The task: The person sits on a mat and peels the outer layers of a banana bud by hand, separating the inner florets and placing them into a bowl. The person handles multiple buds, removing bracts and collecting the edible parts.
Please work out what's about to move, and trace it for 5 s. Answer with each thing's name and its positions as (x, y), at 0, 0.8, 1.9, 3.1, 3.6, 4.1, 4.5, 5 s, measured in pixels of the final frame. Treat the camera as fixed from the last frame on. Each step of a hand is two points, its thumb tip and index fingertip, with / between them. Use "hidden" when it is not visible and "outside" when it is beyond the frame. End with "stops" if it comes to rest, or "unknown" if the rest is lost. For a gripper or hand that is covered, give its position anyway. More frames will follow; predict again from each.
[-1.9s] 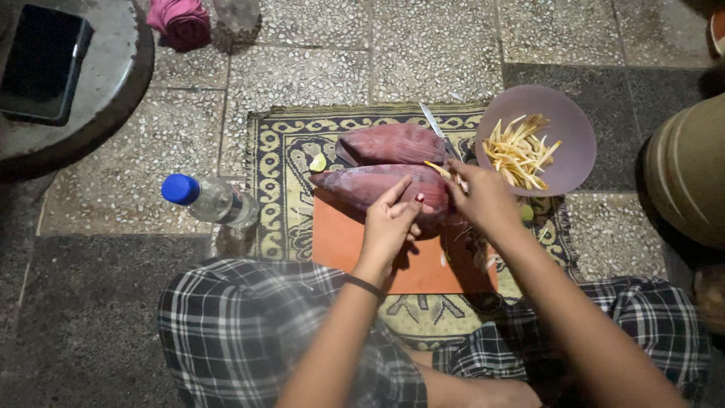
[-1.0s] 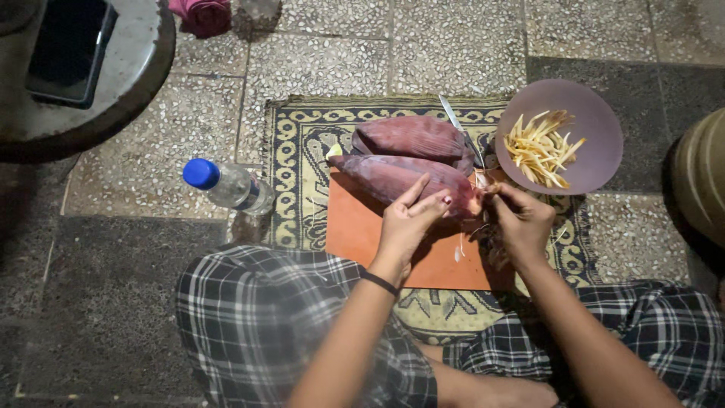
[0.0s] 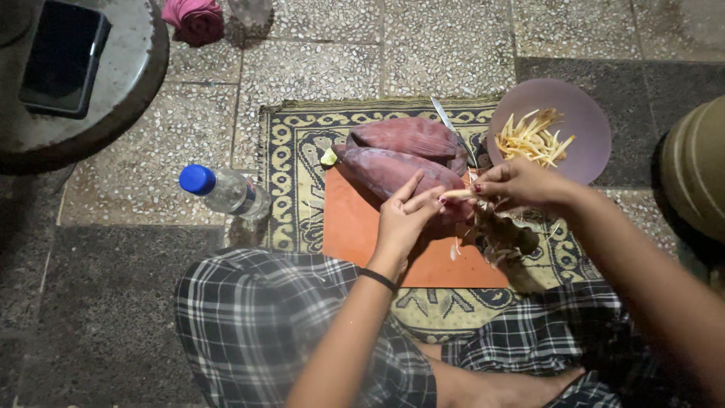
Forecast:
purple banana bud: (402, 177) (406, 177) (406, 177) (406, 177) (412, 185) (413, 183) (417, 191) (417, 191)
pale yellow banana floret: (458, 195) (452, 194) (456, 200) (437, 194) (543, 127) hidden hidden hidden
left hand: (437, 201)/(421, 172) (449, 205)/(454, 208) (450, 215)/(451, 210) (438, 190)/(448, 186) (402, 181)/(356, 157) (408, 191)/(369, 175) (394, 178)/(387, 167) (404, 188)/(366, 178)
right hand: (479, 188)/(476, 200) (468, 214)/(468, 206) (466, 207)/(470, 201) (483, 234)/(475, 207) (547, 151)/(550, 142) (451, 211)/(459, 174) (461, 235)/(473, 184) (444, 241)/(461, 191)

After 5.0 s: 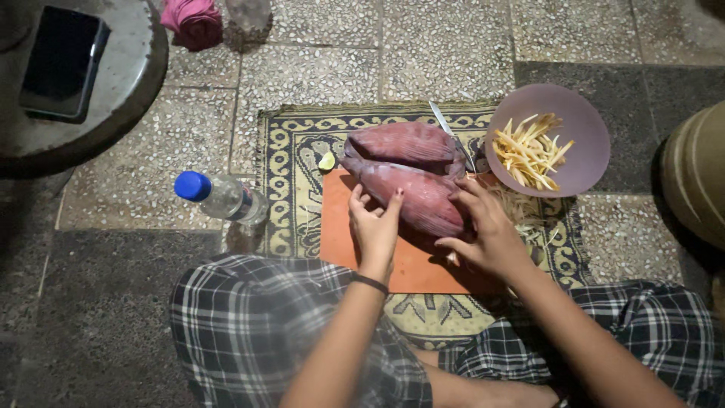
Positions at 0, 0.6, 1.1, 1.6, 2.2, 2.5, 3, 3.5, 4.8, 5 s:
purple banana bud: (412, 196) (412, 196) (417, 192) (407, 196) (397, 198) (391, 194) (401, 201) (409, 201) (408, 201) (409, 208)
red-purple banana bract: hidden hidden (424, 192) (443, 203) (444, 192) (438, 186) (445, 181) (484, 180) (599, 191) (568, 179)
left hand: (400, 193)/(361, 183) (399, 191)/(371, 188) (391, 184)/(385, 177) (420, 200)/(413, 201) (450, 217)/(447, 212) (425, 188)/(437, 181) (398, 235)/(406, 176) (394, 234)/(408, 178) (393, 232)/(396, 174) (384, 227)/(403, 181)
right hand: (439, 246)/(456, 196) (440, 245)/(456, 206) (450, 238)/(468, 188) (456, 236)/(458, 193) (454, 232)/(457, 194) (419, 222)/(437, 193) (445, 187)/(441, 199) (504, 177)/(493, 173) (643, 193)/(629, 169) (609, 183)/(595, 165)

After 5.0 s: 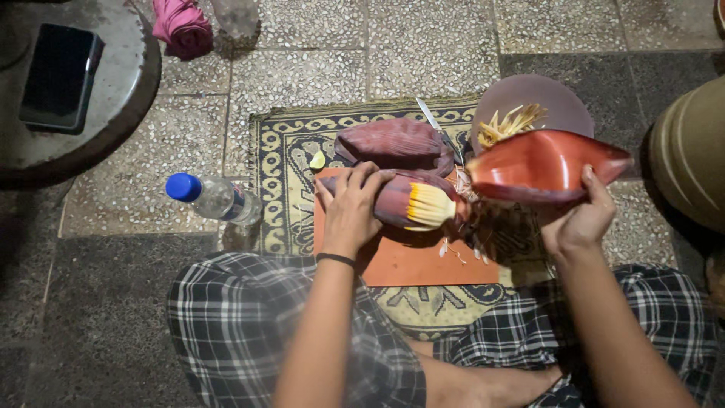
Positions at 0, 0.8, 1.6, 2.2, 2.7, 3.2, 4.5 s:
purple banana bud: (397, 201) (401, 205) (393, 211) (387, 196) (392, 199) (398, 199) (378, 196)
red-purple banana bract: (547, 167) (479, 176) (440, 183) (478, 176) stops
red-purple banana bract: hidden hidden hidden (401, 174) (405, 177) (451, 179) (502, 165)
left hand: (373, 221)/(389, 175) (389, 233)/(386, 177) (379, 243)/(375, 180) (358, 176)/(342, 165) (378, 183)/(365, 170) (376, 167)/(359, 159) (322, 167)/(310, 167)
right hand: (590, 170)/(577, 153) (508, 198)/(520, 162) (462, 187)/(459, 157) (412, 193)/(409, 170) (413, 162)/(422, 177) (472, 172)/(463, 179) (534, 145)/(525, 117)

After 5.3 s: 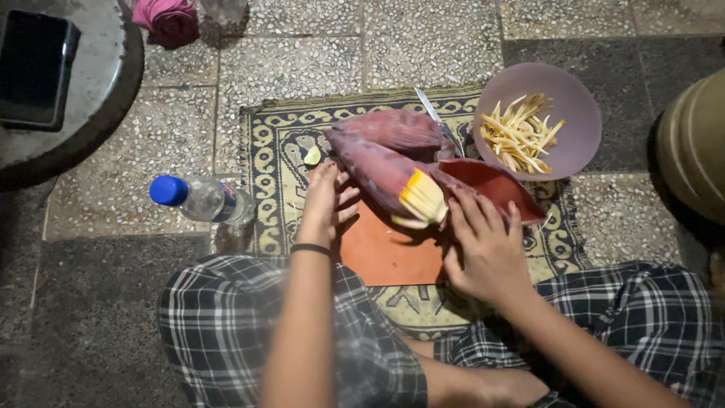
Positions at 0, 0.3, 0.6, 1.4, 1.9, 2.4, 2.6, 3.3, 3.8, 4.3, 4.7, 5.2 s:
purple banana bud: (387, 178) (390, 182) (387, 187) (394, 192) (392, 197) (391, 194) (390, 192) (392, 202) (398, 200) (391, 200) (383, 193) (383, 193)
red-purple banana bract: (481, 170) (481, 170) (466, 187) (485, 196) (473, 163) (410, 118) stops
red-purple banana bract: (493, 189) (501, 198) (468, 198) (476, 205) (471, 175) hidden hidden hidden hidden hidden hidden hidden
pale yellow banana floret: hidden hidden hidden hidden hidden hidden hidden (430, 216) (434, 227) (479, 214) (461, 208) (457, 212)
left hand: (332, 166)/(334, 164) (362, 169)/(360, 166) (364, 172)/(339, 173) (380, 184)/(381, 158) (359, 209)/(380, 164) (376, 221)/(372, 158) (382, 223)/(374, 166) (390, 234)/(387, 176) (394, 233)/(386, 174) (421, 214)/(417, 169) (456, 219)/(463, 208) (449, 213)/(454, 211)
right hand: (454, 251)/(457, 203) (450, 240)/(455, 201) (458, 223)/(465, 185) (504, 217)/(520, 195) (523, 185)/(530, 161) (437, 167)/(413, 133) (431, 151)/(420, 109) (445, 227)/(444, 205) (454, 228)/(448, 213) (481, 221)/(470, 204) (475, 228)/(463, 217) (467, 223)/(471, 211)

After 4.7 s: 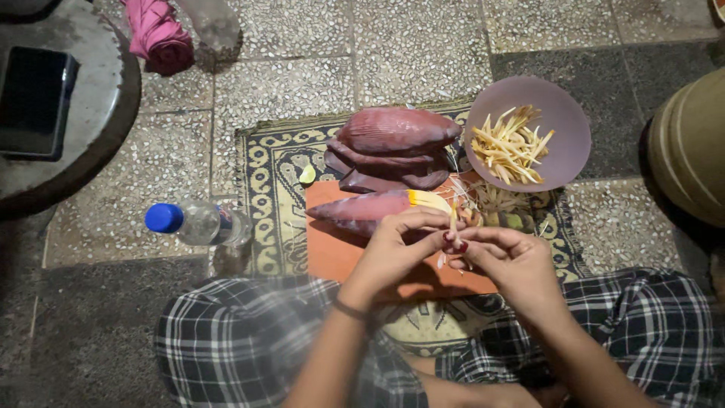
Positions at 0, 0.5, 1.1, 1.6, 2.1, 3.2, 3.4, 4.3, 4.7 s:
pale yellow banana floret: (453, 224) (449, 229) (450, 233) (443, 222) (405, 202) (452, 236) (447, 240) (446, 231) (453, 224)
left hand: (448, 236)/(454, 225) (441, 229)/(446, 226) (441, 221)/(447, 214) (435, 214)/(443, 207) (400, 200)/(409, 194) (449, 234)/(457, 225) (444, 236)/(451, 229) (440, 223)/(448, 223) (444, 233)/(447, 227)
right hand: (467, 244)/(455, 233) (459, 240)/(463, 228) (465, 230)/(464, 224) (464, 233)/(460, 226) (451, 248)/(457, 243) (465, 230)/(465, 206) (462, 237)/(459, 209) (461, 239)/(460, 223) (463, 231)/(465, 219)

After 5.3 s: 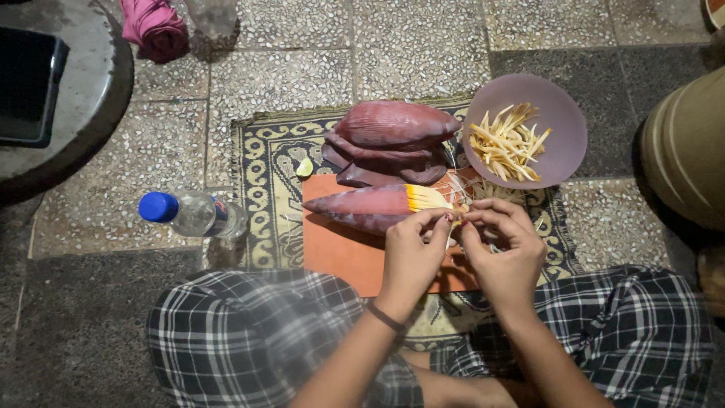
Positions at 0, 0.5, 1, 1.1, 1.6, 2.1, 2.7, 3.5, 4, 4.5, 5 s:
pale yellow banana floret: (453, 218) (467, 215) (453, 200) (438, 198) (443, 210) (502, 145) hidden hidden hidden hidden hidden
pale yellow banana floret: hidden hidden hidden hidden hidden hidden (437, 202) (466, 217) (459, 214) (433, 204) (455, 209)
left hand: (448, 218)/(451, 213) (456, 233)/(464, 222) (438, 218)/(444, 207) (427, 212)/(432, 202) (429, 210)/(438, 204) (416, 203)/(415, 175) (410, 224)/(396, 181) (455, 226)/(468, 213) (448, 224)/(453, 218) (424, 213)/(437, 210) (440, 219)/(444, 213)
right hand: (468, 225)/(470, 214) (483, 222)/(485, 207) (471, 249)/(475, 236) (475, 248)/(480, 236) (457, 240)/(460, 216) (505, 174)/(508, 160) (457, 208)/(463, 197) (477, 228)/(467, 219) (465, 228)/(465, 221) (475, 251)/(469, 234) (465, 222)/(465, 208)

